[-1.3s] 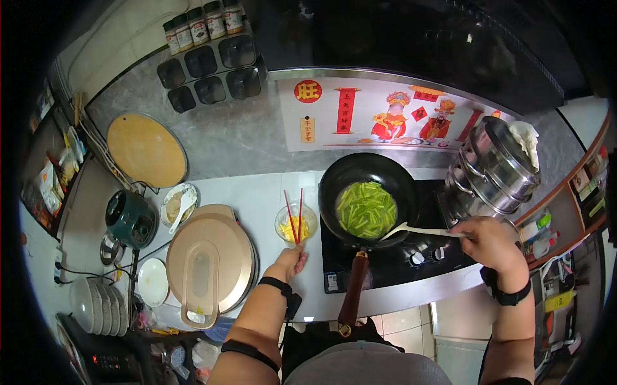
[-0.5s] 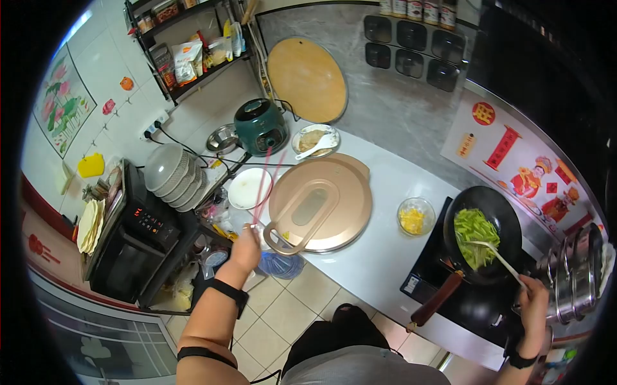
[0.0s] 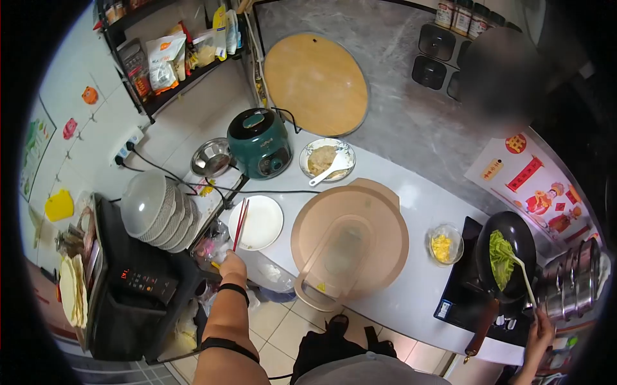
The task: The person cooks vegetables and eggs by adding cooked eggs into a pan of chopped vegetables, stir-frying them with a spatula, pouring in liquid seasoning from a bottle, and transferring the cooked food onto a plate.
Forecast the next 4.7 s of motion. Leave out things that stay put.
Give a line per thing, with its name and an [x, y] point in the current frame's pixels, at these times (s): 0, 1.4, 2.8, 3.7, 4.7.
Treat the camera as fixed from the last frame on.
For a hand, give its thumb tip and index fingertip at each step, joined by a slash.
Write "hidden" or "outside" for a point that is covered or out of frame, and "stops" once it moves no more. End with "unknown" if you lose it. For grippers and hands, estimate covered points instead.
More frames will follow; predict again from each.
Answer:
pair of red chopsticks: [240, 225] [262, 227] stops
cream spatula: [525, 277] [527, 263] [545, 288] [547, 278] [547, 296]
small glass bowl: [444, 244] [444, 244] [451, 228] [527, 228] [535, 219]
scrambled eggs: [441, 247] [441, 247] [450, 233] [539, 254] [543, 282]
chopped green vegetables: [500, 259] [516, 270] [526, 268] [530, 276] [530, 276]
left hand: [234, 256]/[231, 255] [437, 308]/[435, 304] [439, 242]/[441, 244] [522, 234]/[525, 209] [533, 223]/[535, 201]
right hand: [537, 325]/[539, 312] [536, 285]/[536, 276] [546, 314]/[548, 306] [532, 318]/[542, 306] [537, 330]/[544, 320]

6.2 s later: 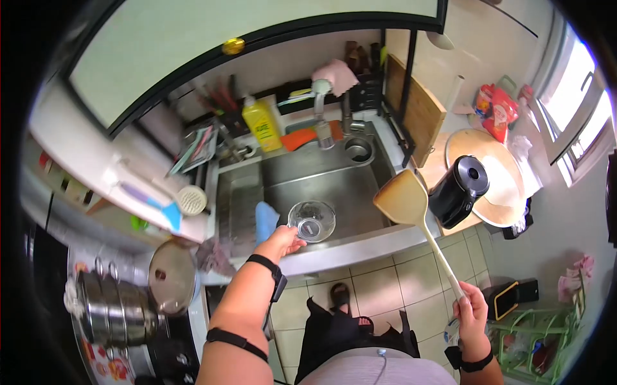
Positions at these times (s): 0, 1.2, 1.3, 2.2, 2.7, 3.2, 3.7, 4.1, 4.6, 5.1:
cream spatula: [431, 241] [417, 201] [419, 205] [431, 215] [433, 220] [434, 229] [299, 269] outside outside outside
left hand: [296, 230]/[300, 232] [372, 143]/[368, 134] [376, 128]/[369, 122] [376, 128]/[373, 123] [367, 130]/[370, 123] [380, 151]/[375, 148] [267, 376]/[268, 379] outside outside outside
right hand: [463, 298]/[460, 285] [450, 249]/[449, 241] [451, 254]/[449, 244] [456, 263]/[457, 250] [455, 271]/[457, 257] [460, 278]/[459, 268] [382, 296]/[371, 284] outside outside outside

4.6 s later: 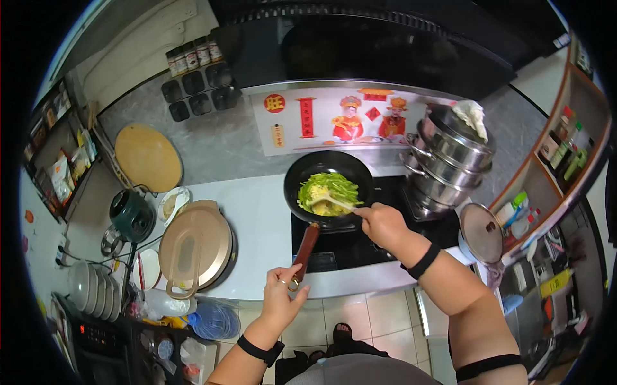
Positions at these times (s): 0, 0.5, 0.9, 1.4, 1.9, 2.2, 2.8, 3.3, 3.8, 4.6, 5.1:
cream spatula: [337, 202] [338, 179] [346, 195] [331, 185] [339, 191] [335, 163] [350, 186] [352, 169] [329, 181] [353, 189] [345, 176]
black wok with wooden handle: [329, 189] [329, 187] [324, 184] [319, 181] stops
scrambled eggs: [321, 198] [329, 191] [325, 190] [332, 199] [334, 204] [339, 204] [338, 201] [328, 184] [314, 203] [331, 195] [327, 197]
left hand: [306, 289]/[299, 266] [306, 281]/[297, 258] [299, 285]/[301, 260] [290, 283]/[296, 258] [261, 262]/[262, 268] [272, 265]/[274, 264] [290, 284]/[295, 253] [287, 281]/[292, 250] [289, 283]/[294, 252] [288, 282]/[294, 250] [285, 278]/[288, 248]
right hand: [368, 219]/[360, 211] [360, 191]/[355, 189] [378, 200]/[372, 194] [358, 197]/[353, 191] [370, 200]/[361, 193] [360, 174]/[355, 169] [377, 178]/[369, 176] [371, 169]/[374, 168] [360, 182]/[355, 178] [384, 181]/[377, 179] [371, 183]/[370, 180]

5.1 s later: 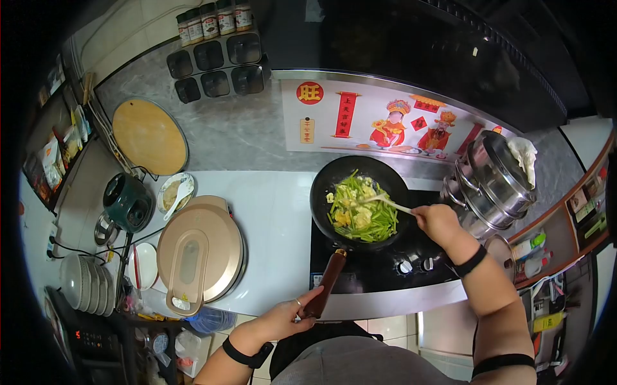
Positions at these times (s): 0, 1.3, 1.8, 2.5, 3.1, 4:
cream spatula: [389, 202] [379, 195] [404, 199] [373, 181] [384, 201] [410, 186]
scrambled eggs: [355, 210] [353, 208] [350, 211] [340, 200] [340, 213] [351, 221]
chopped green vegetables: [363, 209] [363, 208] [361, 213] [353, 207] stops
right hand: [419, 217]/[416, 213] [411, 204]/[408, 199] [436, 200]/[434, 196] [400, 181]/[403, 182] [417, 210]/[416, 206] [436, 187]/[441, 182]

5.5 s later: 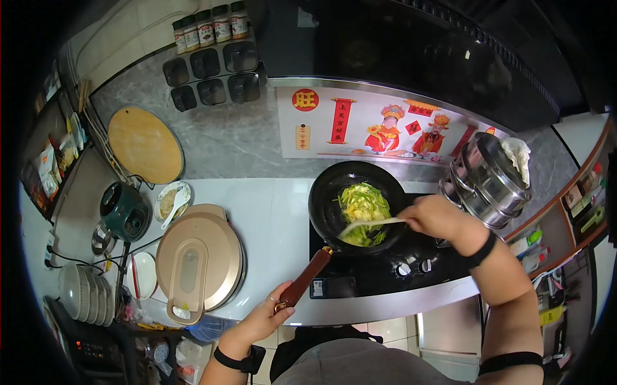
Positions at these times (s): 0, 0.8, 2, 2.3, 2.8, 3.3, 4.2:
cream spatula: [374, 222] [393, 204] [362, 226] [382, 194] [378, 210] [363, 204] [379, 223]
scrambled eggs: [362, 207] [363, 218] [346, 202] [348, 201] [346, 204] [348, 206] [363, 210]
chopped green vegetables: [363, 214] [361, 213] [350, 208] [351, 210] [352, 210] [353, 210] [364, 212]
right hand: [411, 222]/[406, 219] [424, 210]/[418, 205] [397, 246]/[390, 238] [409, 209]/[406, 204] [405, 227]/[400, 220] [386, 224]/[383, 220] [419, 221]/[410, 218]

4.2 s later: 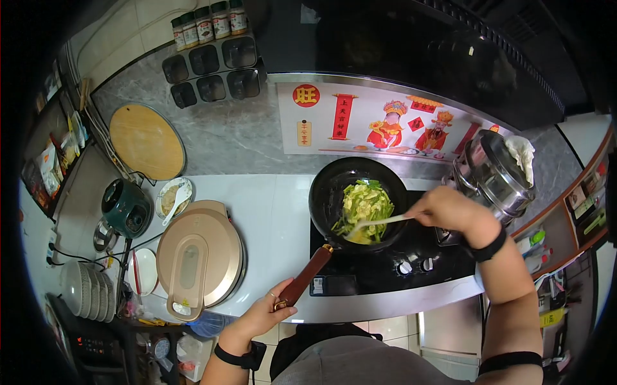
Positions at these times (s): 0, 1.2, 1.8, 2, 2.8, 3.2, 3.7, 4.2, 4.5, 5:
cream spatula: [379, 221] [397, 217] [372, 189] [373, 199] [357, 192] [410, 223] [373, 198] [395, 215] [395, 184] [396, 231]
scrambled eggs: [363, 208] [356, 215] [341, 202] [338, 216] [339, 209] [371, 206] [353, 200] [348, 206] [348, 205] [356, 214]
chopped green vegetables: [364, 210] [355, 212] [349, 210] [349, 215] [354, 210] [370, 210] [358, 203] [356, 208] stops
right hand: [420, 220]/[411, 216] [429, 211]/[423, 209] [403, 196]/[403, 193] [415, 202]/[410, 195] [394, 196]/[388, 191] [452, 230]/[444, 225] [397, 217]/[394, 210] [426, 227]/[422, 222] [417, 194]/[416, 193] [439, 236]/[431, 232]

